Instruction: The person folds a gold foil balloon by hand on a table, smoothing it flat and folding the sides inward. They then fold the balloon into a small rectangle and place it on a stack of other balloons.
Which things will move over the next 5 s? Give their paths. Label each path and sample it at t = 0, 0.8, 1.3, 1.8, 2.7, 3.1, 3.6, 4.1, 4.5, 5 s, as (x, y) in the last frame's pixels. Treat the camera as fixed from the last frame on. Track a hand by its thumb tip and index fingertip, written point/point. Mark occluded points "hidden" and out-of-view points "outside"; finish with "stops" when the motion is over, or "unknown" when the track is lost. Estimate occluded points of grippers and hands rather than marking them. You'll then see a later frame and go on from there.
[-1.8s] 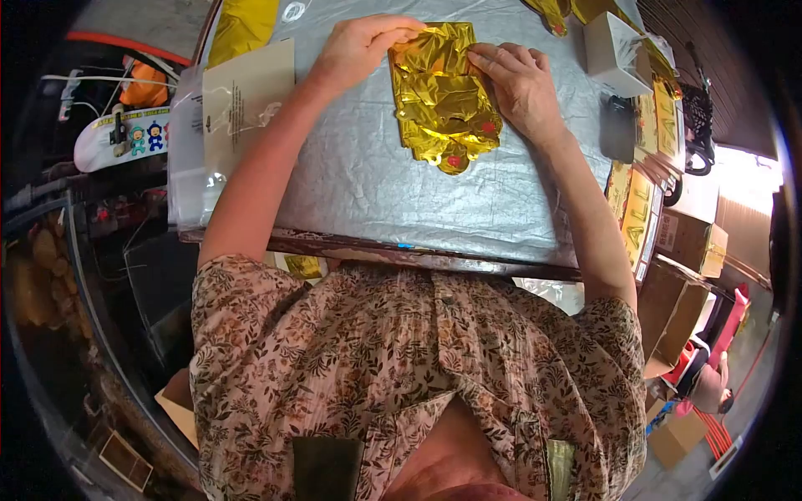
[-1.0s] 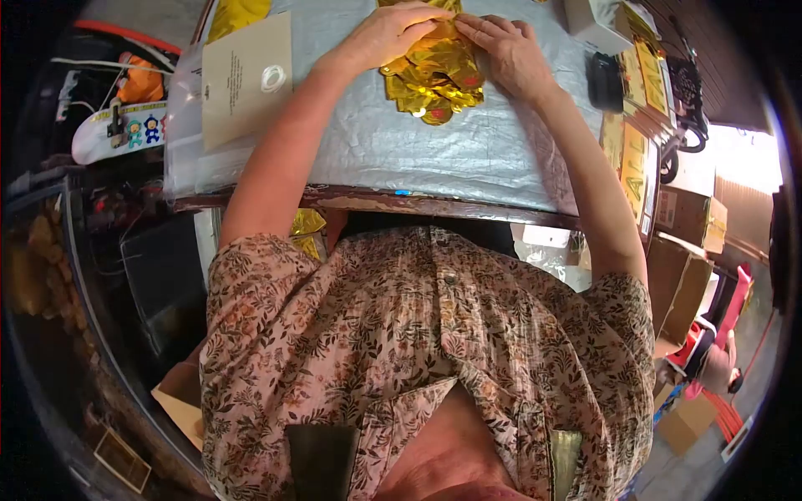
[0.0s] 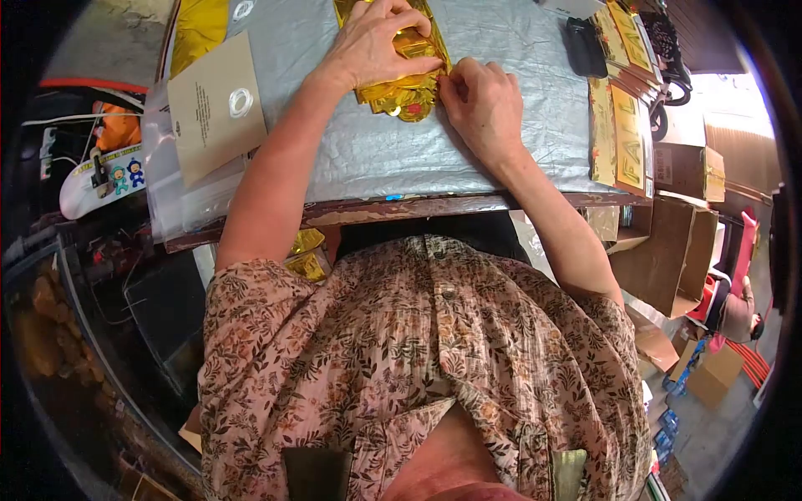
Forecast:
left hand: (436, 62)/(425, 30) (434, 64)/(422, 29) (433, 62)/(422, 28) (434, 61)/(422, 28) (434, 69)/(421, 26) (432, 48)/(419, 24) (430, 56)/(425, 24) (425, 63)/(424, 27) (427, 58)/(423, 29) (319, 55)/(319, 51)
right hand: (441, 78)/(455, 83) (468, 91)/(457, 71) (464, 96)/(443, 69) (458, 101)/(441, 79) (464, 80)/(438, 65) (463, 86)/(436, 70) (476, 70)/(450, 54) (464, 76)/(440, 58) stops

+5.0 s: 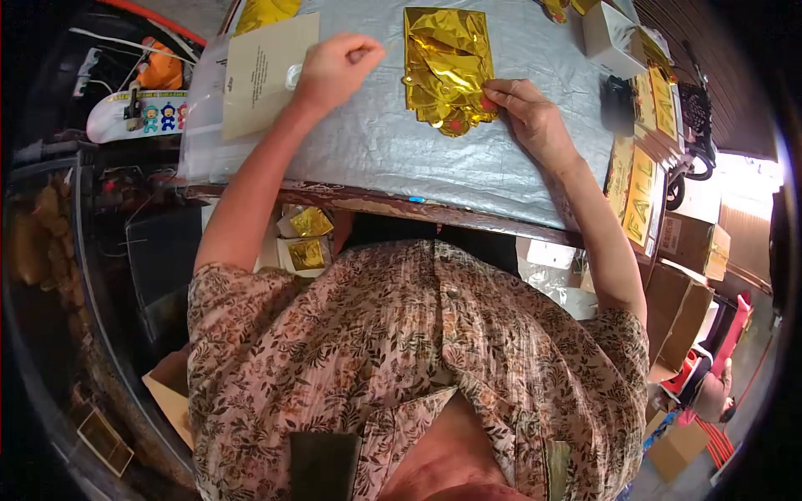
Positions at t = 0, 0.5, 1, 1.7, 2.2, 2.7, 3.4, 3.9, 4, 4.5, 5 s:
left hand: (383, 55)/(383, 51) (420, 87)/(396, 80) (407, 72)/(425, 67) (413, 75)/(411, 72) (416, 76)/(421, 72) (401, 84)/(414, 78) (398, 88)/(404, 85) (410, 91)/(419, 86) (412, 88)/(420, 82) (414, 85)/(414, 75) (413, 82)/(409, 71)

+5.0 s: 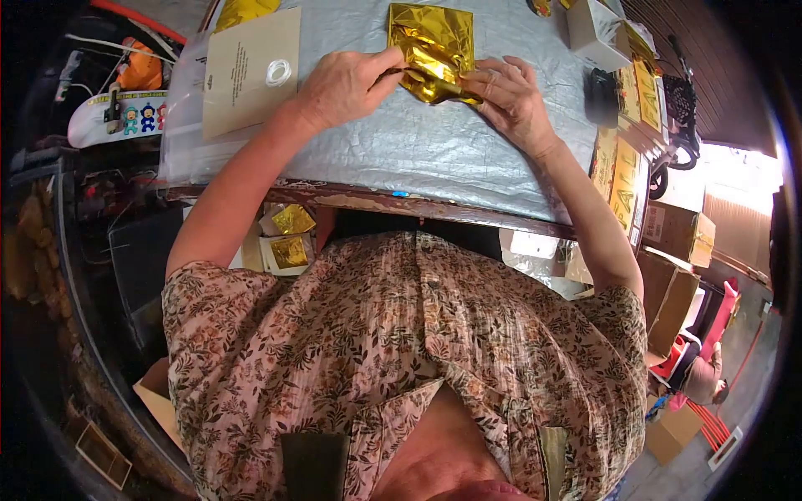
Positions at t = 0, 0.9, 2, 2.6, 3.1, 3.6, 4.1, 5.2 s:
left hand: (396, 76)/(391, 65) (437, 106)/(428, 82) (407, 90)/(385, 88) (445, 84)/(421, 72) (446, 85)/(413, 75) (444, 86)/(416, 73) (439, 102)/(418, 77) (398, 111)/(392, 79)
right hand: (474, 105)/(465, 84) (472, 94)/(465, 84) (469, 93)/(465, 84) (470, 93)/(469, 88) (472, 88)/(479, 91) (458, 103)/(452, 87) (460, 107)/(463, 67) (471, 96)/(463, 82)

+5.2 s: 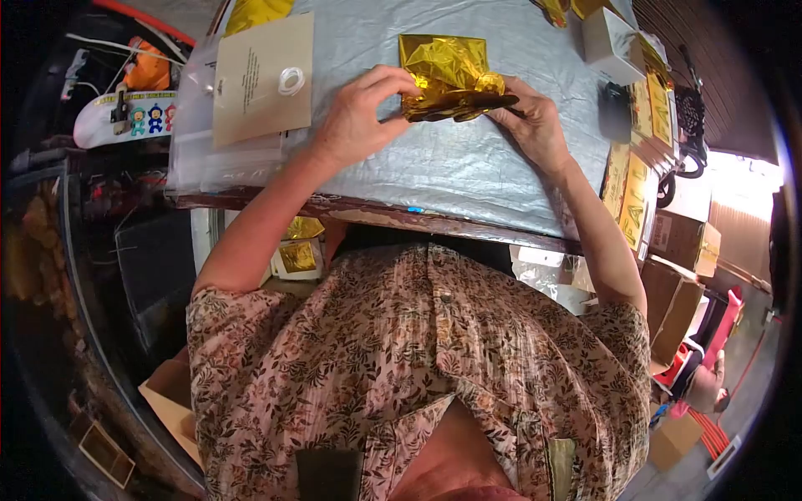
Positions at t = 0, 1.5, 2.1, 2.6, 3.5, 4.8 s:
gold foil balloon: (449, 79) (449, 75) (454, 74) (460, 88) (452, 95) (450, 93)
left hand: (415, 125)/(409, 92) (418, 91)/(400, 74) (456, 106)/(469, 65) (431, 109)/(462, 43) (464, 156)/(463, 141) (456, 117)/(430, 107)
right hand: (487, 111)/(480, 96) (479, 92)/(482, 95) (492, 103)/(498, 99) (499, 130)/(493, 114) (489, 130)/(489, 115) (483, 117)/(486, 115)

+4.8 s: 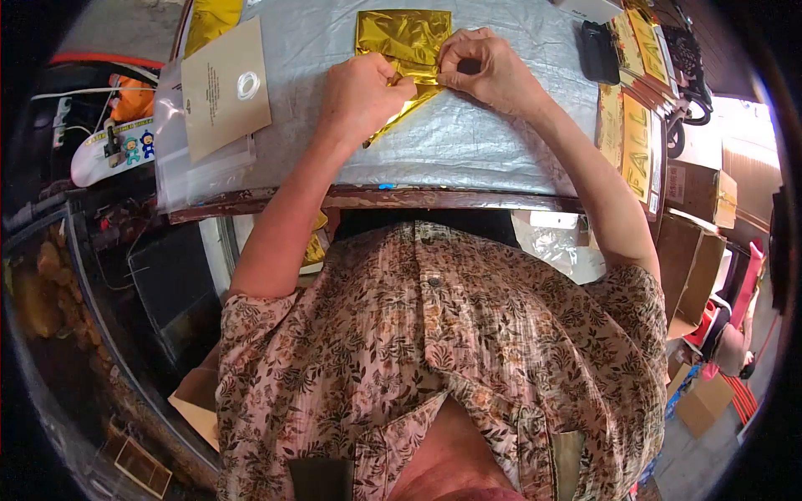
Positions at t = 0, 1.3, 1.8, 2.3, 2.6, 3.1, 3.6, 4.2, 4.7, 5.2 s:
left hand: (413, 84)/(387, 79) (397, 58)/(397, 58) (373, 103)/(358, 84) (390, 77)/(360, 45) (388, 71)/(358, 49) (389, 69)/(360, 48) (387, 71)/(363, 49) (401, 94)/(412, 53) (395, 88)/(412, 45) (354, 36)/(358, 5)
right hand: (444, 78)/(447, 75) (451, 89)/(453, 79) (451, 83)/(449, 76) (449, 84)/(448, 82) (446, 80)/(451, 80) (454, 75)/(461, 75) (431, 89)/(441, 62) (413, 125)/(409, 66) (414, 127)/(406, 67) (419, 116)/(405, 69)

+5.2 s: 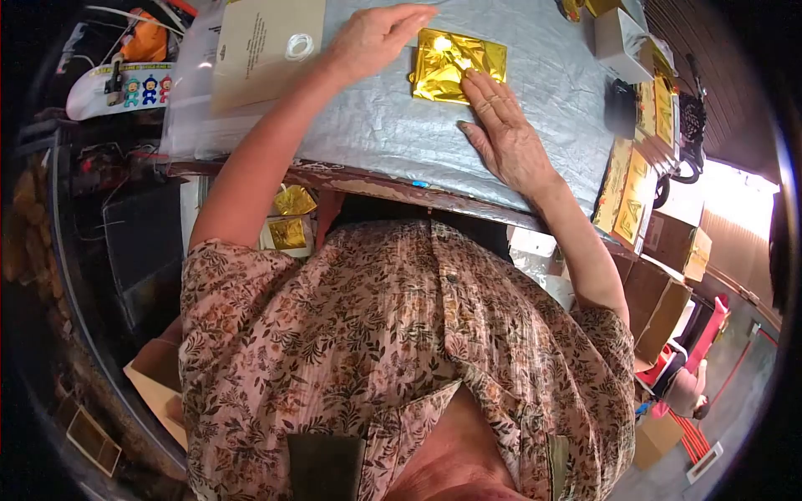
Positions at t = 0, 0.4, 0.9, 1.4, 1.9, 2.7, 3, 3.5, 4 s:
gold foil balloon: (459, 68) (459, 69) (458, 74) (456, 77) (501, 96) (481, 157) (468, 183) (464, 195) (453, 203)
left hand: (429, 34)/(437, 6) (464, 64)/(442, 28) (466, 69)/(443, 55) (463, 65)/(454, 58) (421, 7)/(454, 49) (462, 111)/(481, 67) (515, 137)/(519, 125) (490, 160)/(504, 143) (479, 183)/(478, 163)
right hand: (464, 126)/(466, 80) (465, 126)/(466, 81) (469, 127)/(464, 88) (472, 130)/(468, 92) (540, 121)/(522, 111) (511, 167)/(497, 153) (501, 176)/(487, 162) (492, 185)/(479, 174) (487, 188)/(476, 182)

